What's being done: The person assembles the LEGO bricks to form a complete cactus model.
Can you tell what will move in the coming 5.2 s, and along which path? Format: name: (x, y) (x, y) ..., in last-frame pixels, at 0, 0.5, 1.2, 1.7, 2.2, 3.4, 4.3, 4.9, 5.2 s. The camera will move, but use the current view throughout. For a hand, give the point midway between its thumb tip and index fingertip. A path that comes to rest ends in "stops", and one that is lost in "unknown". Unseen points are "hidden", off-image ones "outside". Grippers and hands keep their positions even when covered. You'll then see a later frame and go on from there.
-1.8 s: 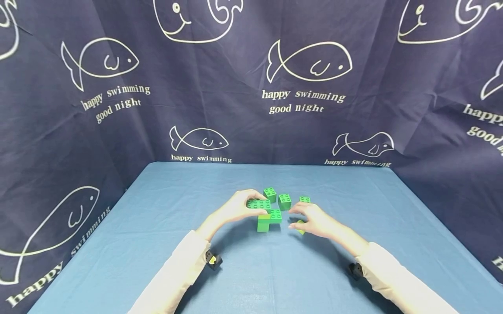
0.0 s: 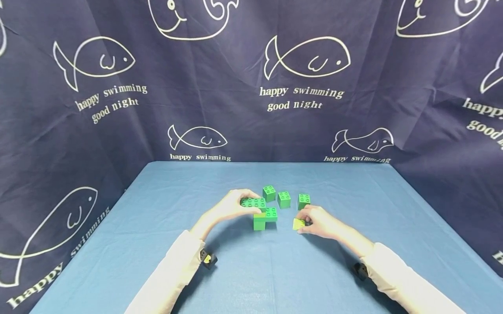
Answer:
small yellow-green LEGO plate: (299, 224) (298, 221) (291, 211) (284, 206) (278, 209) stops
right hand: (303, 227) (302, 223) (294, 212) (287, 208) (281, 210) stops

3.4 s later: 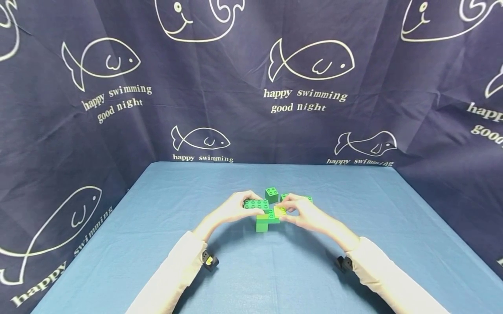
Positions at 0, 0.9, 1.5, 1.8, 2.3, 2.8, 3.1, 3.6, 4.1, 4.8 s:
right hand: (282, 214) (282, 214) (283, 215) (286, 214) (293, 209) (298, 202) (301, 199) (305, 199) (309, 200) (312, 203)

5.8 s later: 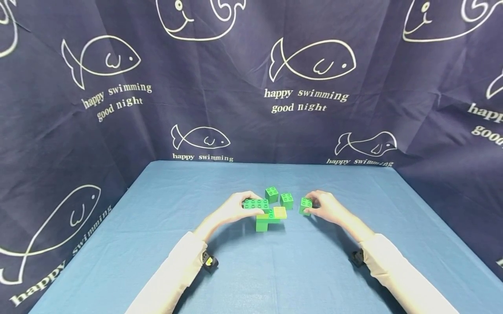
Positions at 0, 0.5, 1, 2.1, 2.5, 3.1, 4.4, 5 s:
green 2x2 LEGO brick: (305, 206) (305, 205) (306, 203) (299, 203) (294, 204) (288, 205) stops
right hand: (311, 206) (310, 205) (310, 203) (303, 203) (298, 203) (293, 205) stops

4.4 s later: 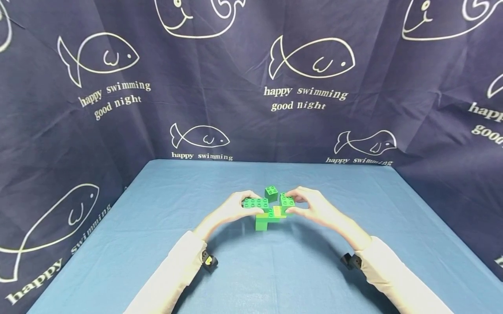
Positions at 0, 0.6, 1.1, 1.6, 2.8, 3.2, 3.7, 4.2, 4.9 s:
right hand: (291, 206) (291, 206) (291, 205) (291, 205) (304, 199) (303, 197) (296, 198) stops

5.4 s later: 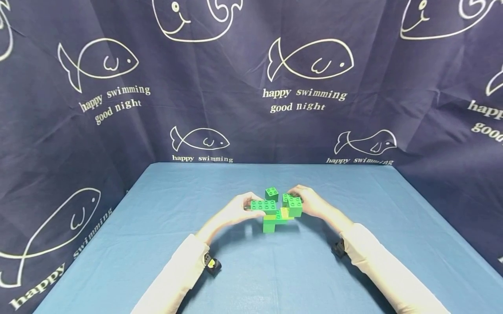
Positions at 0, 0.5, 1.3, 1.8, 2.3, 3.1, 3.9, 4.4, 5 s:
green 2x2 LEGO brick: (287, 199) (288, 199) (291, 195) (292, 192) (292, 188) (282, 187) (274, 192) (271, 196) (270, 196)
right hand: (294, 200) (296, 201) (299, 195) (299, 192) (297, 189) (287, 187) (279, 193) (277, 195) (276, 197)

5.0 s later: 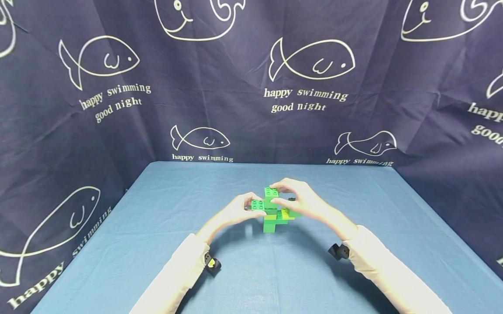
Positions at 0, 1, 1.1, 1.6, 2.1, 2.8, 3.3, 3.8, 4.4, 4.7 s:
right hand: (276, 197) (276, 198) (276, 199) (275, 200) (276, 201) (278, 200) (285, 198) (289, 191) stops

